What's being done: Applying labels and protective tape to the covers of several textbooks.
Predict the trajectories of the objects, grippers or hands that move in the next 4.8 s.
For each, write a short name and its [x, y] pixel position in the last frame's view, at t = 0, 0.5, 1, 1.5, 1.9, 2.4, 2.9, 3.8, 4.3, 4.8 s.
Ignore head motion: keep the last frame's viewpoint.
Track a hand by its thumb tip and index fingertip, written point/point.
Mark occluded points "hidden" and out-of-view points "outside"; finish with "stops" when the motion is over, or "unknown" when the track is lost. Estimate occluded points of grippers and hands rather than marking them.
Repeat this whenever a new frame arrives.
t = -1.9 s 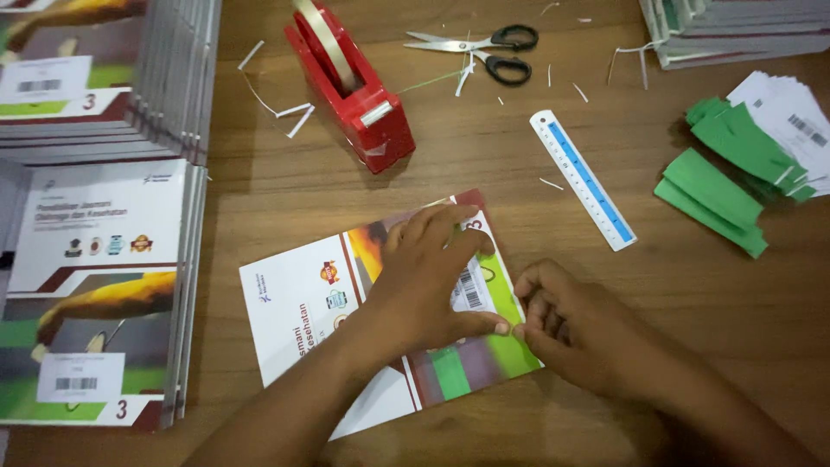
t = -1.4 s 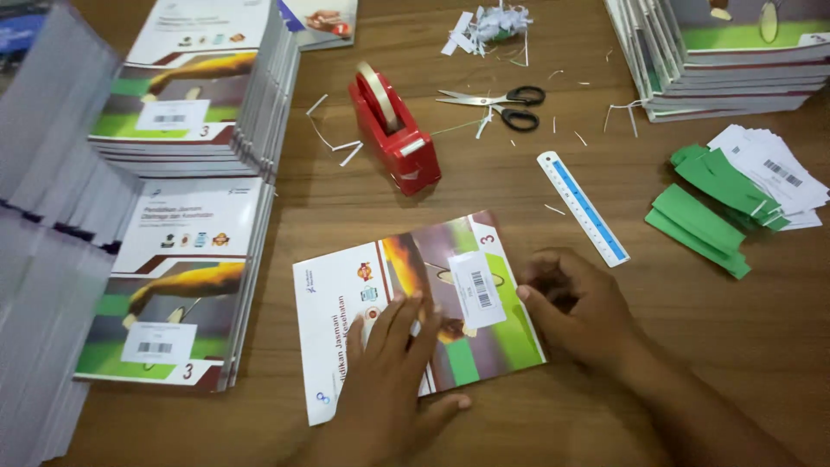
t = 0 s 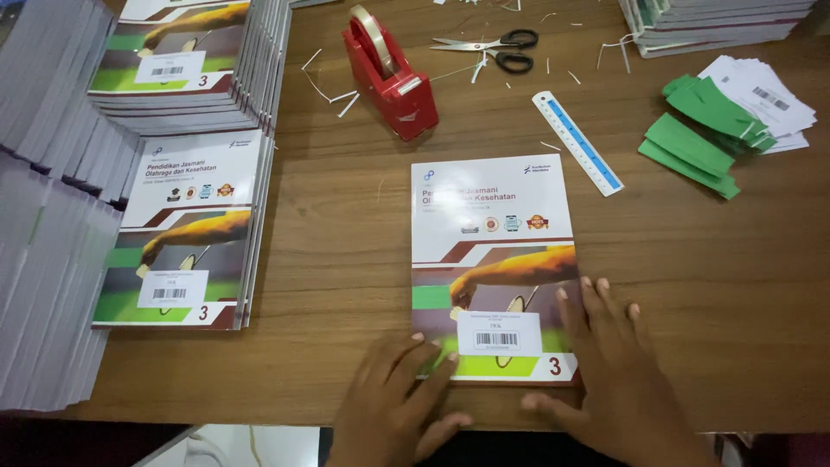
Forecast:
sports textbook with barcode label: [494, 265] [493, 266] [493, 266] [494, 268] [503, 266] [506, 283] [502, 289] [388, 275] [178, 246] [182, 227]
left hand: [476, 415]/[454, 359] [477, 414]/[461, 351] [466, 399]/[453, 365] [454, 356]/[408, 295] [444, 386]/[437, 311] outside/[408, 371] [428, 460]/[388, 359] [247, 384]/[250, 381] [109, 363]/[69, 352] [121, 351]/[87, 347]
right hand: [522, 405]/[565, 293] [522, 395]/[570, 294] [522, 396]/[566, 297] [522, 403]/[574, 298] [542, 413]/[596, 302] [574, 411]/[585, 351] [562, 420]/[577, 367] [461, 342]/[451, 310] [250, 322]/[253, 286] [201, 283]/[163, 234]

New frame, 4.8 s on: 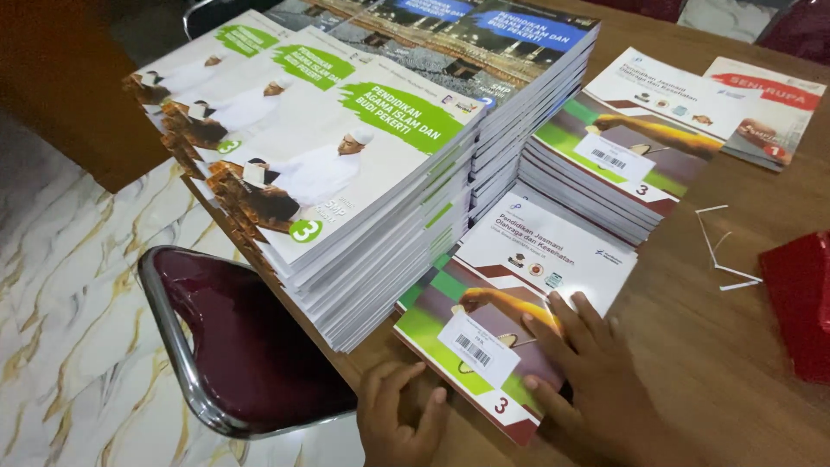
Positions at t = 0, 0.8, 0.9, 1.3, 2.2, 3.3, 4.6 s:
sports textbook with barcode label: [516, 305] [523, 295] [518, 293] [462, 235] stops
left hand: [442, 396]/[423, 371] [460, 399]/[433, 360] [461, 401]/[437, 361] [481, 426]/[445, 365] outside outside outside
right hand: [531, 388]/[529, 321] [558, 346]/[575, 286] [576, 337]/[585, 290] [617, 428]/[617, 378] outside outside outside

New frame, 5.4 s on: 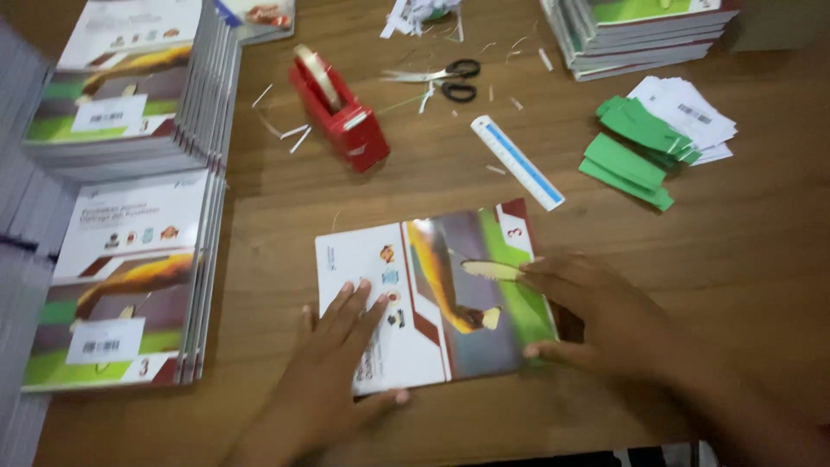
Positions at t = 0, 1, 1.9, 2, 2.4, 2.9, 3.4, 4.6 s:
sports textbook without label: [434, 296] [451, 279] stops
green paper strip: hidden [642, 161] [642, 144] [643, 142] [634, 151] [497, 20] [381, 28] outside
green paper strip with white back: hidden hidden hidden hidden [765, 70] outside [402, 108] [590, 50]
left hand: [405, 399]/[387, 298] [627, 130]/[621, 104] [624, 141]/[626, 131] [624, 141]/[621, 133] [633, 145]/[629, 141] [503, 23]/[479, 17] [385, 33]/[378, 30] outside/[327, 5]
right hand: [535, 357]/[519, 280] [669, 142]/[689, 131] [706, 127]/[721, 113] [709, 128]/[726, 115] [748, 110]/[757, 105] [629, 170]/[643, 146] [424, 170]/[426, 134] [453, 79]/[449, 62]

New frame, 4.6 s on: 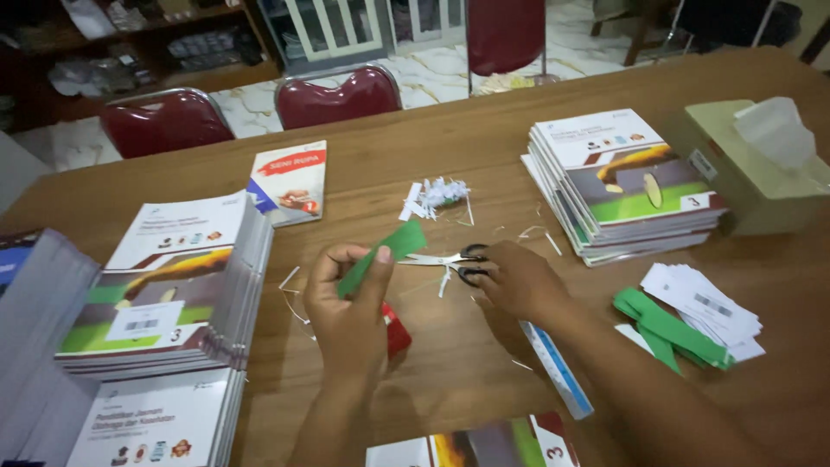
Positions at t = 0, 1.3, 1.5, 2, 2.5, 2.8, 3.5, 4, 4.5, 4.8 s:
black-handled scissors: [449, 262] [479, 333] [487, 324] [480, 325] [483, 323] [480, 325] [482, 317] stops
green paper strip: [383, 257] [422, 274] [429, 275] [432, 278] [444, 290] stops
left hand: [385, 259]/[372, 262] [446, 281]/[437, 253] [441, 293]/[438, 255] [453, 280]/[447, 266] [467, 297]/[459, 286] stops
right hand: [480, 279]/[474, 259] [466, 363]/[466, 349] [471, 350]/[469, 341] [466, 357]/[466, 342] [472, 348]/[467, 339] [467, 354]/[466, 343] [471, 346]/[468, 343] [472, 344]/[468, 341] [472, 347]/[472, 352] [473, 353]/[475, 357]

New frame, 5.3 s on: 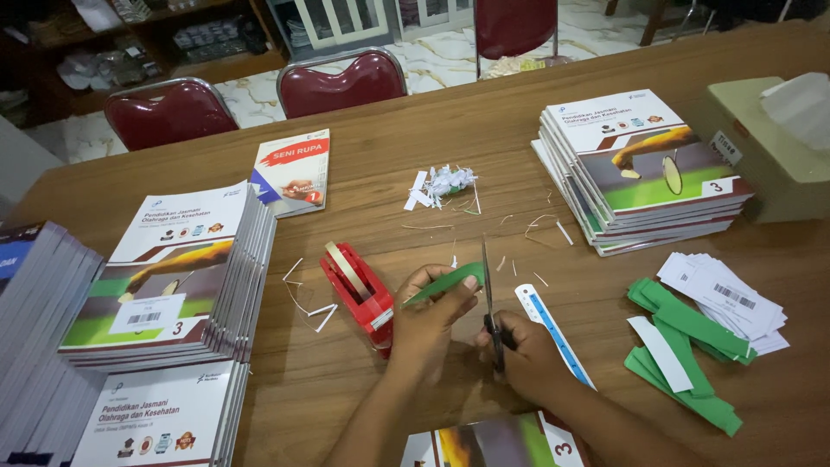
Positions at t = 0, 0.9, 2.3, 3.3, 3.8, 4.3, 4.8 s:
black-handled scissors: [490, 309] [546, 279] [486, 315] stops
green paper strip: [444, 283] [483, 321] [425, 281] [437, 286] stops
left hand: [471, 284]/[459, 279] [465, 339]/[458, 348] [455, 278]/[453, 271] [469, 286]/[463, 280] stops
right hand: [485, 342]/[482, 346] [508, 313]/[511, 303] [477, 348]/[472, 331] [475, 346]/[471, 341] [475, 345]/[474, 344] stops

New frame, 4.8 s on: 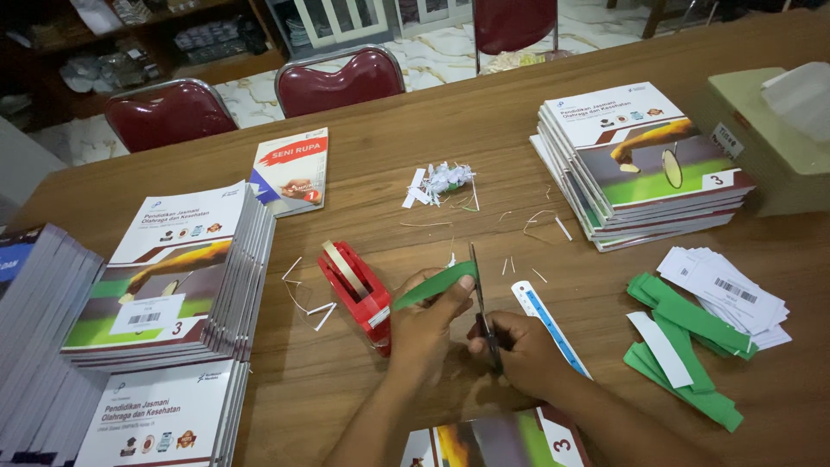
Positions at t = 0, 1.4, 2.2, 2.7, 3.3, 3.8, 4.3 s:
black-handled scissors: [481, 311] [527, 280] [477, 323] stops
green paper strip: [434, 284] [473, 276] [443, 245] [447, 246] [452, 250] stops
left hand: [466, 284]/[460, 278] [471, 304]/[479, 285] [455, 292]/[447, 255] [459, 293]/[450, 254] stops
right hand: [471, 347]/[476, 346] [494, 315]/[493, 308] [468, 357]/[468, 352] [477, 356]/[467, 353] [480, 353]/[469, 355] [479, 355]/[470, 355] [474, 353]/[476, 361]

